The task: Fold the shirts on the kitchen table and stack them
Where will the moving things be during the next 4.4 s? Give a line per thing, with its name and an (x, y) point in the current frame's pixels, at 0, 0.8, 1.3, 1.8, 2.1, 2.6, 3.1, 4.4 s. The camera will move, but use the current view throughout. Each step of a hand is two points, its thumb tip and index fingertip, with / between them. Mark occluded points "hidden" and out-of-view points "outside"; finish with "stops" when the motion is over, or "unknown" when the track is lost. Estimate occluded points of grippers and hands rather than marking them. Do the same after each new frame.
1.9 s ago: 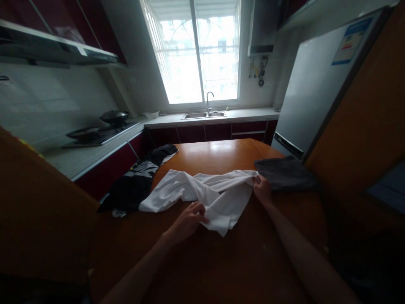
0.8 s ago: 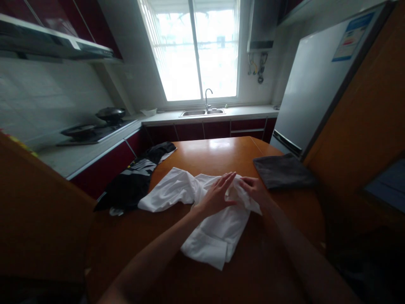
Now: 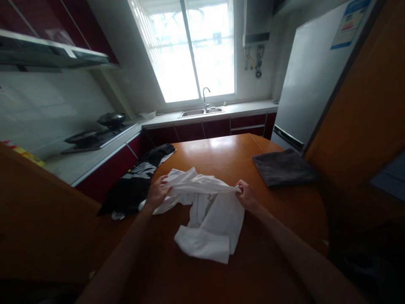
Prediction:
white T-shirt: (204, 207) (202, 208) (194, 206) (206, 144) (192, 119) (206, 169) (208, 195) (205, 218)
left hand: (175, 183)/(171, 177) (168, 189)/(171, 185) (174, 208)/(175, 207) (170, 114)/(173, 115) (159, 116)/(160, 109) (171, 197)/(177, 196) (153, 242)/(152, 242) (171, 259)/(178, 238)
right hand: (236, 192)/(236, 191) (230, 189)/(228, 190) (222, 208)/(220, 209) (224, 116)/(221, 116) (227, 113)/(224, 110) (244, 180)/(237, 181) (255, 234)/(257, 234) (298, 232)/(306, 223)

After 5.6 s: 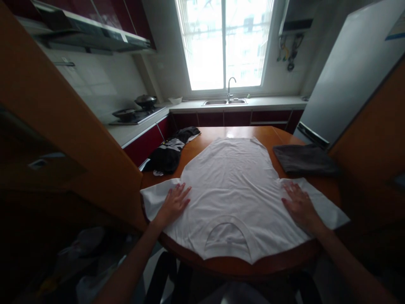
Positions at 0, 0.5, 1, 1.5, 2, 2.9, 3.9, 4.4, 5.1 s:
white T-shirt: (232, 196) (234, 201) (231, 196) (235, 194) (235, 195) (230, 191) (231, 190) (230, 187) (229, 186)
left hand: (187, 199)/(190, 189) (163, 188)/(162, 184) (166, 194)/(170, 184) (161, 188)/(163, 186) (176, 184)/(180, 176) (210, 146)/(208, 147) (222, 152)/(220, 154) (210, 142)/(210, 141) (204, 147)/(203, 143)
right hand: (288, 198)/(287, 188) (290, 196)/(291, 190) (269, 181)/(268, 177) (265, 186)/(263, 181) (269, 187)/(267, 182) (256, 142)/(256, 142) (240, 154)/(238, 154) (255, 146)/(253, 146) (256, 144)/(258, 140)

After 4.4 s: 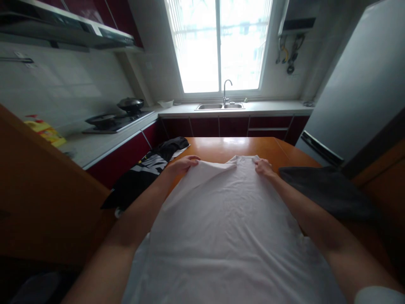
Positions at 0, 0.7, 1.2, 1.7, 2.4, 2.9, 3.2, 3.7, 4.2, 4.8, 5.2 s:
white T-shirt: (227, 230) (225, 223) (224, 228) (222, 225) (224, 247) stops
left hand: (199, 164)/(200, 160) (193, 166)/(192, 161) (199, 161)/(196, 156) (204, 165)/(203, 158) (200, 260)/(206, 233) (194, 301)/(203, 268) outside outside/(227, 297) outside/(225, 295) outside/(225, 296) outside/(225, 298)
right hand: (257, 166)/(255, 166) (258, 163)/(260, 157) (252, 160)/(259, 155) (251, 158)/(251, 152) (248, 253)/(246, 228) (264, 302)/(253, 268) outside/(249, 291) outside/(246, 283) (301, 250)/(302, 228) (262, 190)/(269, 182) (263, 189)/(270, 182)

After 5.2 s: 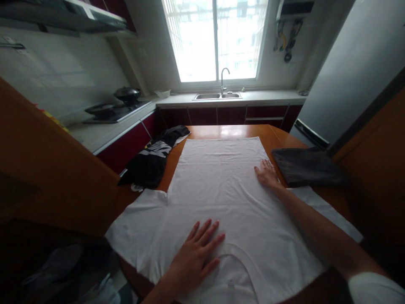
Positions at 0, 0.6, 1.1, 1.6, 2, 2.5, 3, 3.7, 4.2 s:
left hand: (217, 260)/(225, 236) (217, 263)/(224, 237) (212, 252)/(222, 239) (215, 261)/(223, 237) (216, 260)/(225, 237) (204, 244)/(212, 225) (188, 236)/(187, 219) stops
right hand: (256, 167)/(263, 162) (210, 162)/(213, 155) (222, 144)/(225, 140) (247, 161)/(250, 155) (240, 162)/(243, 155) (216, 202)/(214, 189) (191, 206)/(189, 194) (191, 211)/(188, 199) (191, 211)/(189, 199)

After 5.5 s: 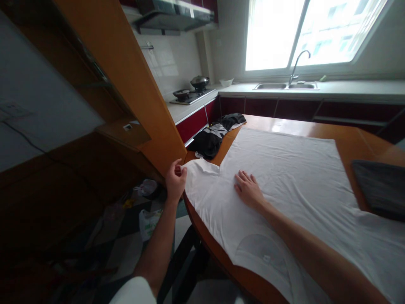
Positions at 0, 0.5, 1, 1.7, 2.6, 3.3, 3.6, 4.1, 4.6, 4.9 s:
left hand: (186, 168)/(182, 160) (243, 202)/(247, 200) (231, 209)/(234, 206) (206, 204)/(207, 199) (225, 172)/(227, 165) (229, 178)/(230, 167) (227, 176)/(230, 166) (225, 190)/(229, 178) (226, 214)/(229, 210) (229, 211)/(235, 211)
right hand: (236, 185)/(235, 176) (245, 173)/(240, 167) (242, 180)/(239, 170) (243, 185)/(238, 167) (241, 184)/(237, 171) (245, 183)/(238, 173) (242, 185)/(233, 175) (234, 188)/(231, 178) (236, 185)/(233, 177) (240, 183)/(235, 177)

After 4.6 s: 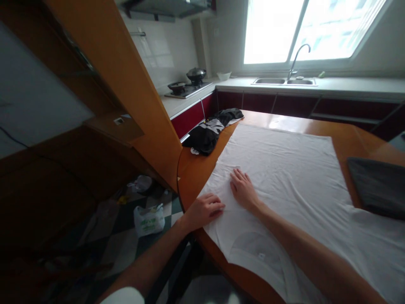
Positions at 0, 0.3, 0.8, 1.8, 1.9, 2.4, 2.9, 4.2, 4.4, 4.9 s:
white T-shirt: (274, 196) (274, 196) (274, 196) (274, 196) (274, 196) (274, 196) (274, 196) (259, 177) (261, 179) (267, 179)
left hand: (222, 211)/(225, 208) (225, 209)/(230, 209) (219, 195)/(223, 183) (224, 175)/(225, 163) (224, 175)/(224, 163) (224, 174)/(226, 162) (229, 172)/(235, 164) (304, 227)/(323, 215) (342, 292)/(375, 287) (351, 291)/(385, 292)
right hand: (232, 182)/(229, 174) (236, 180)/(231, 174) (229, 185)/(227, 174) (227, 186)/(227, 173) (226, 186)/(227, 173) (227, 185)/(234, 170) (227, 185)/(234, 169) outside outside outside

